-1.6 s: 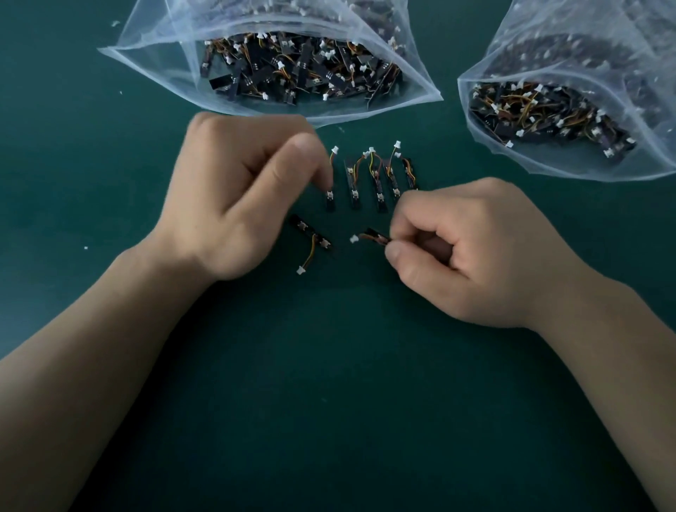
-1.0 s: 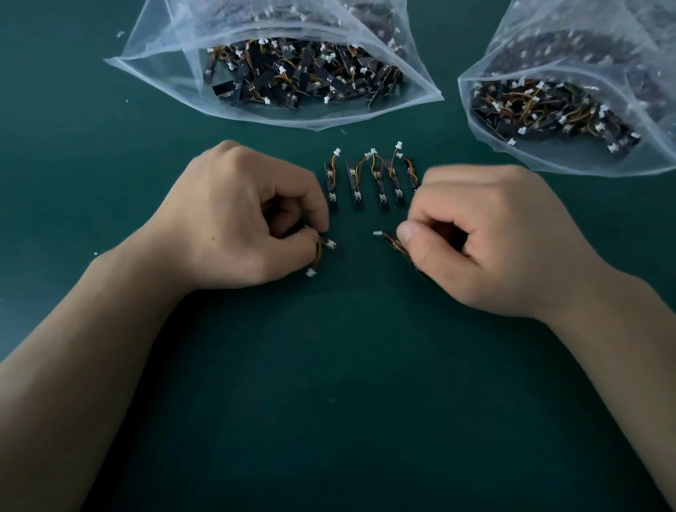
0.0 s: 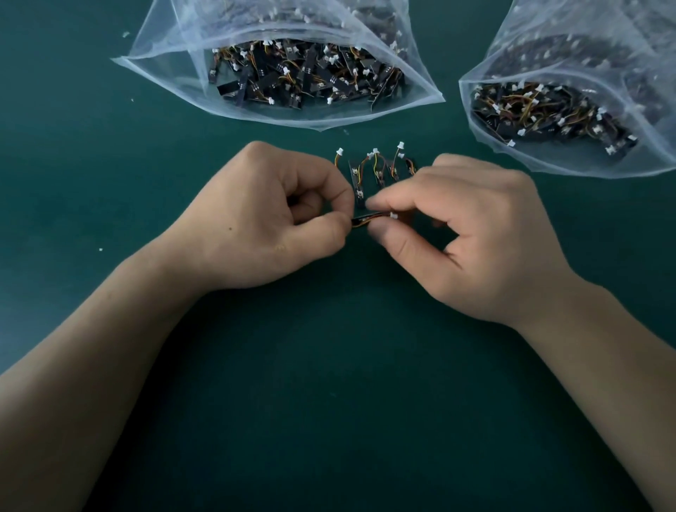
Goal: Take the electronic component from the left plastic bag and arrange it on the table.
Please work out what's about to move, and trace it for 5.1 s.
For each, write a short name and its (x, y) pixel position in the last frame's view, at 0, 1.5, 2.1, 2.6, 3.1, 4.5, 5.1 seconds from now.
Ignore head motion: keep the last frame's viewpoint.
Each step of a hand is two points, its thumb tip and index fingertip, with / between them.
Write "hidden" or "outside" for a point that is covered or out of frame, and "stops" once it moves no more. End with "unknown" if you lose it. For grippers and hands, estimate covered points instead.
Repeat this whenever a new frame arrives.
black wired circuit strip: (364, 220) (351, 262) (351, 253) (342, 246) (335, 244) (343, 251) (343, 251)
black wired circuit strip: (414, 257) (414, 257) (414, 257) (401, 254) (381, 248) (368, 246) (369, 244)
left hand: (340, 226)/(338, 232) (334, 262)/(313, 242) (355, 270)/(358, 249) (349, 263)/(344, 243) (342, 261)/(337, 236) (319, 119)/(336, 116) (308, 86)/(323, 67)
right hand: (382, 212)/(383, 207) (422, 242)/(411, 240) (428, 244)/(429, 248) (413, 240)/(397, 239) (395, 251)/(386, 238) (382, 211)/(381, 219) (382, 209)/(381, 220)

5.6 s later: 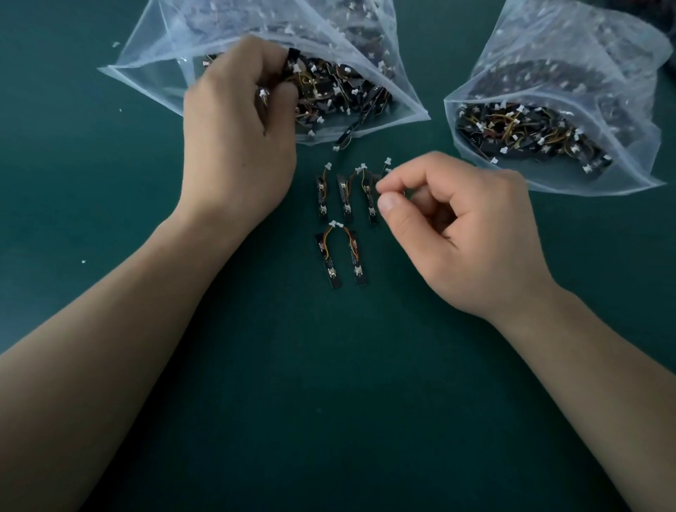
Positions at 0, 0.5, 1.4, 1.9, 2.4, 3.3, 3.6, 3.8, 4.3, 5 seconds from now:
black wired circuit strip: hidden hidden hidden hidden hidden hidden hidden hidden (387, 229) (405, 226)
black wired circuit strip: (287, 60) (375, 152) (386, 158) (378, 154) (381, 169) (365, 155) (367, 160) (368, 161) (374, 181) (382, 209)
left hand: (279, 87)/(285, 85) (365, 170)/(377, 166) (367, 180)/(379, 179) (363, 179)/(385, 156) (361, 177)/(384, 142) (341, 161)/(373, 152) (345, 161)/(374, 157) (347, 166)/(377, 160) (314, 131)/(346, 128) (379, 211)/(378, 207)
right hand: (394, 190)/(389, 196) (394, 185)/(390, 185) (408, 176)/(417, 188) (402, 175)/(411, 165) (401, 176)/(404, 172) (395, 188)/(399, 192) (401, 181)/(411, 189) (399, 186)/(402, 184) (416, 230)/(422, 238) (427, 215)/(426, 232)

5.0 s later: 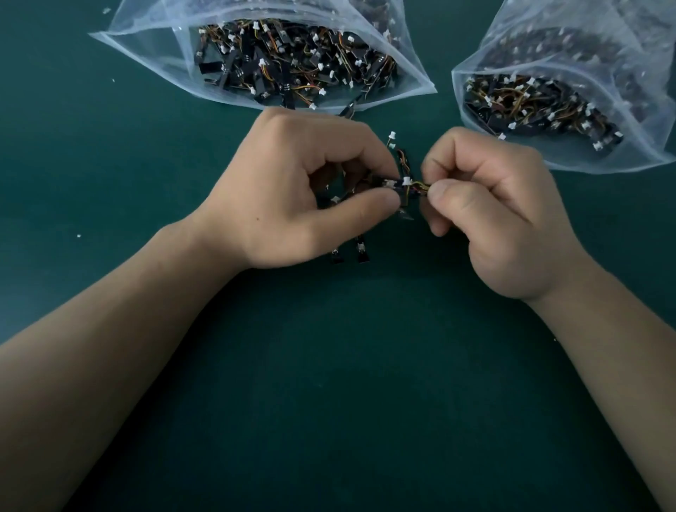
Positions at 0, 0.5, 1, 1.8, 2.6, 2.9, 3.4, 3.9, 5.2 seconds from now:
black wired circuit strip: (410, 201) (415, 203) (416, 155) (422, 244) (393, 255) (386, 241) (381, 236) stops
black wired circuit strip: (387, 183) (389, 182) (398, 151) (377, 150) (358, 109) (360, 109) (363, 114) (361, 113) (397, 186)
black wired circuit strip: hidden hidden hidden (316, 160) (296, 136) (297, 135) (299, 139) (298, 138) (348, 185)
left hand: (383, 184)/(382, 181) (380, 192)/(396, 168) (391, 163)/(374, 177) (357, 157)/(344, 183) (334, 126)/(325, 156) (336, 126)/(326, 155) (340, 128)/(331, 159) (340, 128)/(328, 157) (391, 184)/(380, 178)
right hand: (433, 189)/(432, 207) (428, 188)/(427, 198) (433, 150)/(434, 157) (452, 221)/(451, 229) (389, 255)/(405, 239) (389, 243)/(394, 230) (383, 235)/(395, 238) (381, 242)/(390, 236) (408, 180)/(405, 174)

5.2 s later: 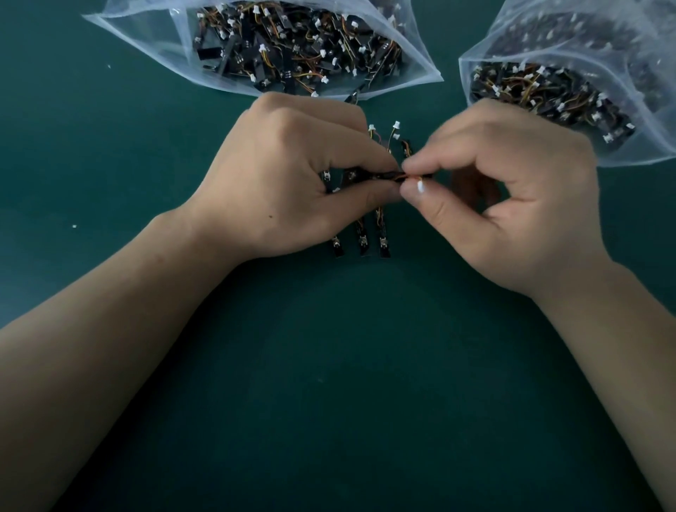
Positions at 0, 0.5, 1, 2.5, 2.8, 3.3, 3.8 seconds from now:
black wired circuit strip: (401, 176) (412, 174) (424, 154) (430, 135) (430, 125) (420, 217) (410, 229)
black wired circuit strip: (351, 175) (352, 177) (351, 166) (354, 146) (354, 147) (342, 91) (354, 94)
left hand: (395, 174)/(383, 168) (392, 163)/(383, 167) (385, 154)/(378, 162) (390, 160)/(385, 160) (399, 149)/(393, 149) (320, 86)/(358, 68) (338, 101)/(364, 62)
right hand: (412, 170)/(410, 165) (429, 155)/(436, 160) (446, 143)/(440, 148) (462, 117)/(454, 91) (440, 123)/(457, 79) (418, 209)/(448, 201) (414, 228)/(424, 227)

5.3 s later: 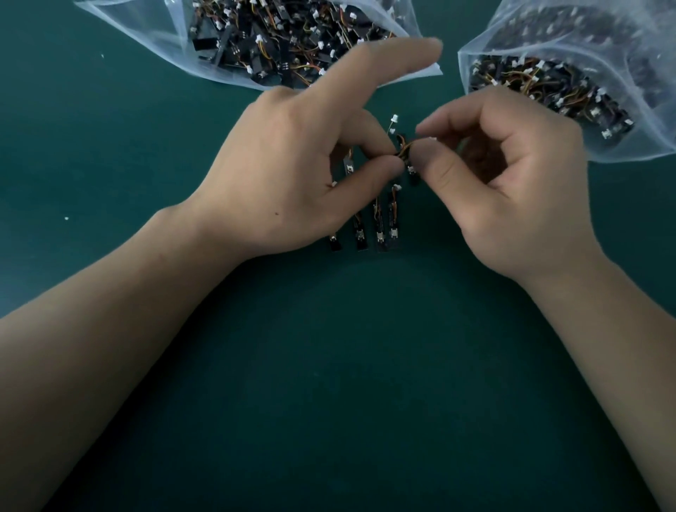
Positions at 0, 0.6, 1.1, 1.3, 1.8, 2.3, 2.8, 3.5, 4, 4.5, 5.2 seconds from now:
black wired circuit strip: (404, 151) (442, 236) (428, 239) (428, 241) (419, 227) (417, 225) (416, 224) (422, 224) stops
left hand: (385, 156)/(409, 50) (325, 92)/(346, 53) (320, 89)/(344, 96) (313, 92)/(341, 103) (320, 87)/(348, 99) (313, 91)/(346, 100) (307, 97)/(336, 112) (304, 105)/(327, 124) (283, 97)/(256, 118) (296, 117)/(282, 146) (299, 117)/(278, 145)
right hand: (418, 144)/(424, 145) (449, 194)/(461, 210) (422, 199)/(442, 197) (420, 229)/(446, 219) (413, 211)/(421, 205) (438, 161)/(418, 159) (425, 219)/(424, 181) (432, 205)/(425, 202) (451, 166)/(443, 159) (452, 160)/(439, 158) (452, 158)/(432, 162)

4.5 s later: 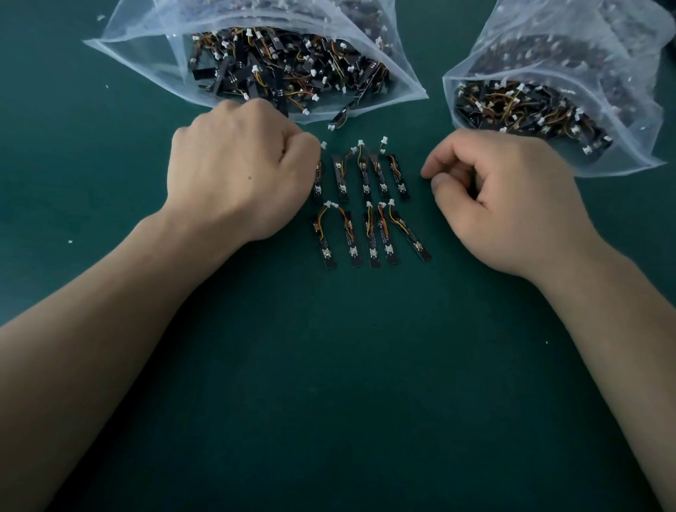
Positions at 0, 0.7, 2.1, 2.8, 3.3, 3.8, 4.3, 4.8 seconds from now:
black wired circuit strip: (322, 242) (322, 242) (322, 242) (322, 242) (322, 242) (322, 242) (322, 242) (361, 249)
black wired circuit strip: (351, 240) (351, 240) (351, 240) (351, 240) (351, 240) (351, 240) (351, 240) (370, 244)
black wired circuit strip: (414, 240) (414, 240) (414, 240) (414, 240) (414, 240) (414, 240) (412, 241) (400, 257)
bunch of five wired circuit strips: (363, 176) (363, 176) (372, 175) (397, 159) (409, 167) (420, 166) (416, 209) (399, 208)
left hand: (291, 142)/(278, 167) (294, 141)/(274, 167) (306, 171)/(340, 169) (315, 171)/(367, 168) (314, 203)/(376, 175) (316, 218)/(379, 196) (314, 236)/(376, 206) (350, 231)/(374, 199)
right hand: (440, 178)/(428, 176) (440, 176)/(421, 180) (429, 167)/(412, 163) (410, 171)/(391, 162) (415, 177)/(406, 172) (417, 170)/(417, 173) (416, 224)/(418, 230) (392, 232)/(397, 236)

